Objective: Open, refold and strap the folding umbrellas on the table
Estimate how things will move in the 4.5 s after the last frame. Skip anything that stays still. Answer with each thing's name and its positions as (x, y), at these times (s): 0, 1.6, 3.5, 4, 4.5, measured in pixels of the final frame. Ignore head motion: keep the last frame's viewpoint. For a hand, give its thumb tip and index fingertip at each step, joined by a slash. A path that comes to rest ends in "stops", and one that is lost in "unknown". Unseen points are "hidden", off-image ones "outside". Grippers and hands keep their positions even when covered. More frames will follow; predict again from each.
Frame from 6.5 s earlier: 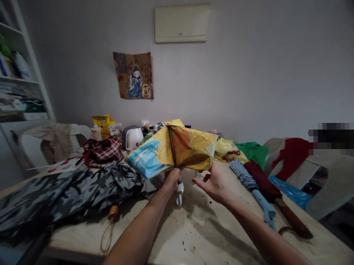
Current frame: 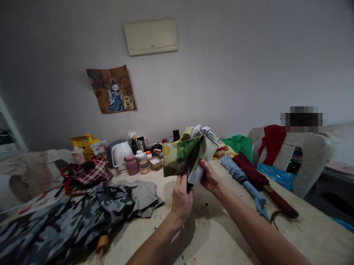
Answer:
yellow, green and blue patterned folding umbrella: (194, 156) (194, 158) (203, 166) (201, 168) (195, 174)
left hand: (188, 189)/(189, 173) (191, 184)/(185, 171) (210, 192)/(205, 193) (202, 184)/(204, 198) (182, 171)/(170, 160)
right hand: (200, 160)/(198, 159) (190, 169)/(194, 165) (217, 170)/(203, 170) unknown

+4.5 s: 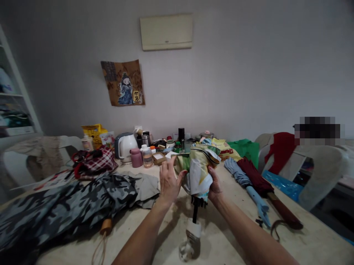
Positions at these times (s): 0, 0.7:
yellow, green and blue patterned folding umbrella: (198, 173) (206, 167)
left hand: (185, 169)/(174, 157) (207, 186)/(195, 174)

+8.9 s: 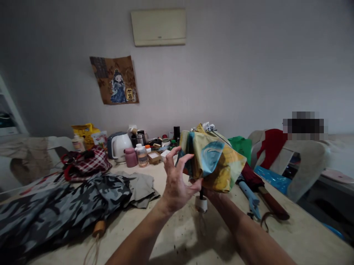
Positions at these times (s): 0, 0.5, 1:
yellow, green and blue patterned folding umbrella: (209, 160) (208, 158) (196, 164)
left hand: (198, 176)/(193, 155) (195, 168)/(194, 169) (170, 152)/(183, 152)

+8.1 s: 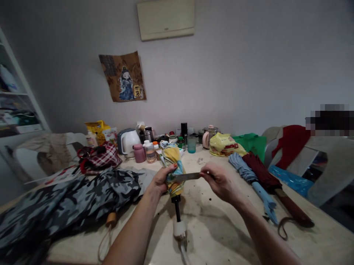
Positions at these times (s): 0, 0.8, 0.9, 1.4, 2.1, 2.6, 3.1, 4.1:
yellow, green and blue patterned folding umbrella: (175, 177) (186, 187) (188, 190) (195, 198) (195, 190) (204, 192) (201, 183) (187, 172)
left hand: (177, 165)/(177, 166) (171, 167)/(190, 173) (176, 174)/(192, 176) (186, 184)/(207, 191) (201, 188)/(205, 182) (211, 197)/(212, 192) (208, 196)/(207, 189) unknown
right hand: (201, 173)/(202, 179) (202, 174)/(208, 178) (202, 173)/(207, 176) (201, 184)/(195, 173) (198, 166)/(198, 162) (203, 168)/(203, 164) (199, 171)/(200, 160) (216, 174)/(218, 193)

